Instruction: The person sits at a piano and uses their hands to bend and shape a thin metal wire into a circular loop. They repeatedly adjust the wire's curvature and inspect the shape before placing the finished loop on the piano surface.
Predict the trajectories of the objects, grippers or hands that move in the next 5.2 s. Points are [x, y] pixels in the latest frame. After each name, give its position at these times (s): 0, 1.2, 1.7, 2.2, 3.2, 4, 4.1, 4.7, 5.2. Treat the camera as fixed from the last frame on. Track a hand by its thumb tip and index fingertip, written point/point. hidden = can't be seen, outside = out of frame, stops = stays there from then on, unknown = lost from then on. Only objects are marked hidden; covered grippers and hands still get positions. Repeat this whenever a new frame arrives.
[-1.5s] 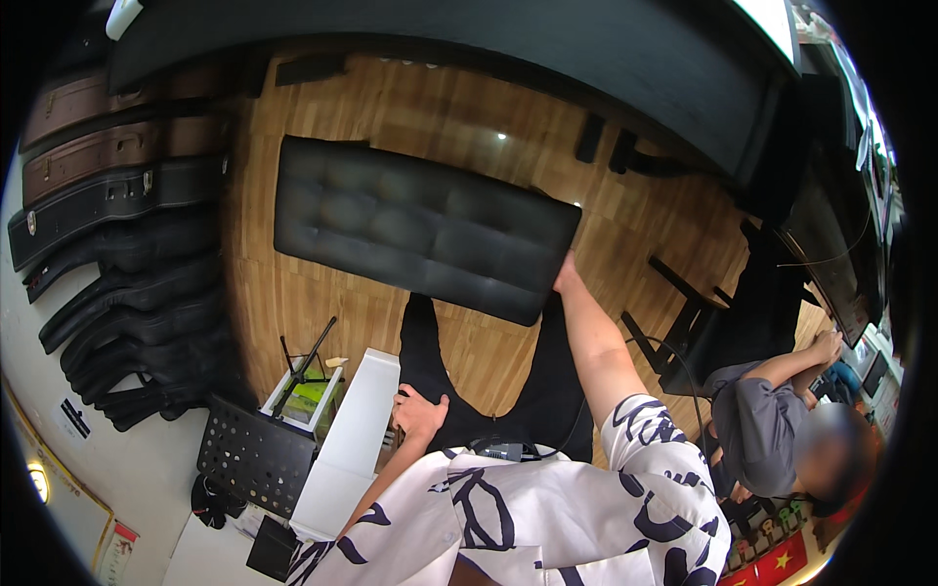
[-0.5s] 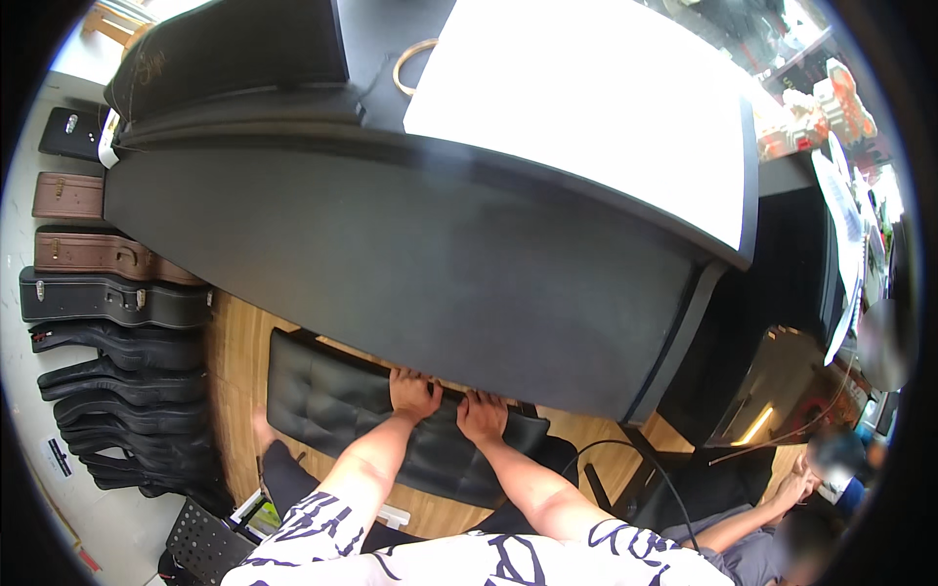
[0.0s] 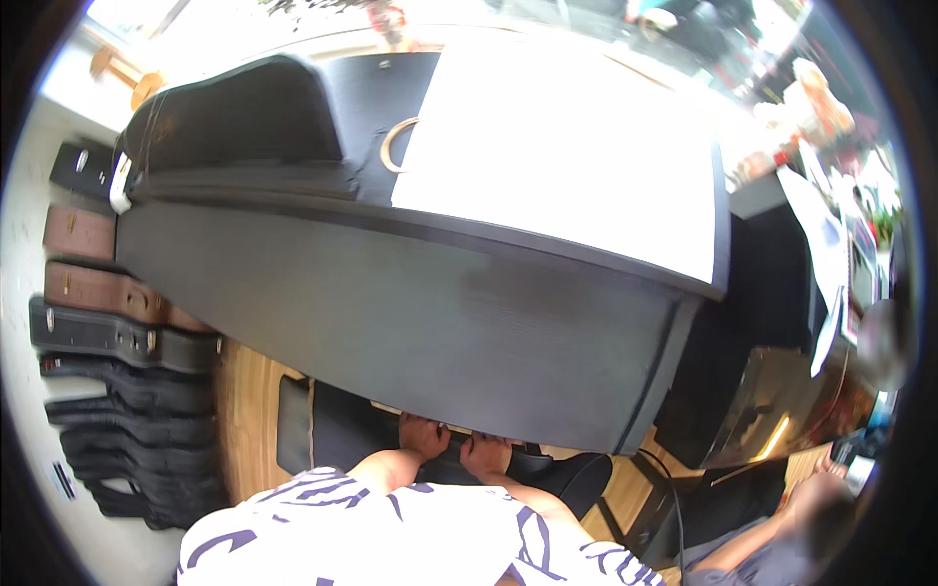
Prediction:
black padded piano bench: [403, 445] [273, 411] stops
thin bronze metal wire: [151, 125] [151, 125] [135, 143] [140, 150] hidden [149, 472] [184, 444] [303, 432] [284, 450]
left hand: [447, 428]/[441, 418] [130, 209]/[143, 203] [131, 134]/[136, 132] [79, 118]/[86, 113] unknown
right hand: [468, 442]/[476, 434] [389, 416]/[407, 402] [399, 413]/[414, 403] [410, 409]/[423, 399] [350, 448]/[340, 433] [392, 544]/[386, 550] [423, 529]/[412, 538] [367, 479]/[357, 492] [286, 428]/[303, 449]

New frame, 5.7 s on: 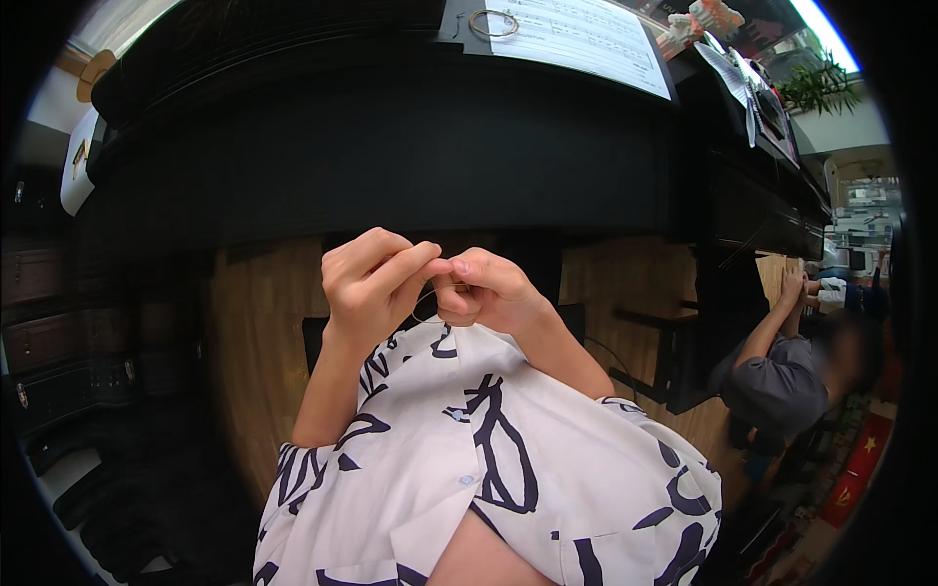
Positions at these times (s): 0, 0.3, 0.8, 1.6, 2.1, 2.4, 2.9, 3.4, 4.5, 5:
thin bronze metal wire: [432, 300] [510, 278] [518, 260] [542, 208] [544, 222] [530, 259] [551, 214] [539, 220] [527, 239] [516, 253]
left hand: [448, 258]/[433, 248] [510, 246]/[503, 240] [503, 230]/[514, 223] [492, 253]/[491, 251] [502, 263]/[495, 259] [528, 255]/[518, 237] [520, 250]/[508, 257] [506, 250]/[503, 251] [488, 226]/[497, 233] [483, 224]/[493, 217]
right hand: [458, 255]/[463, 311] [536, 241]/[547, 282] [552, 244]/[541, 286] [551, 220]/[536, 260] [522, 233]/[521, 252] [543, 283]/[546, 313] [565, 232]/[520, 237] [524, 237]/[503, 251] [557, 211]/[572, 251] [547, 223]/[566, 261]

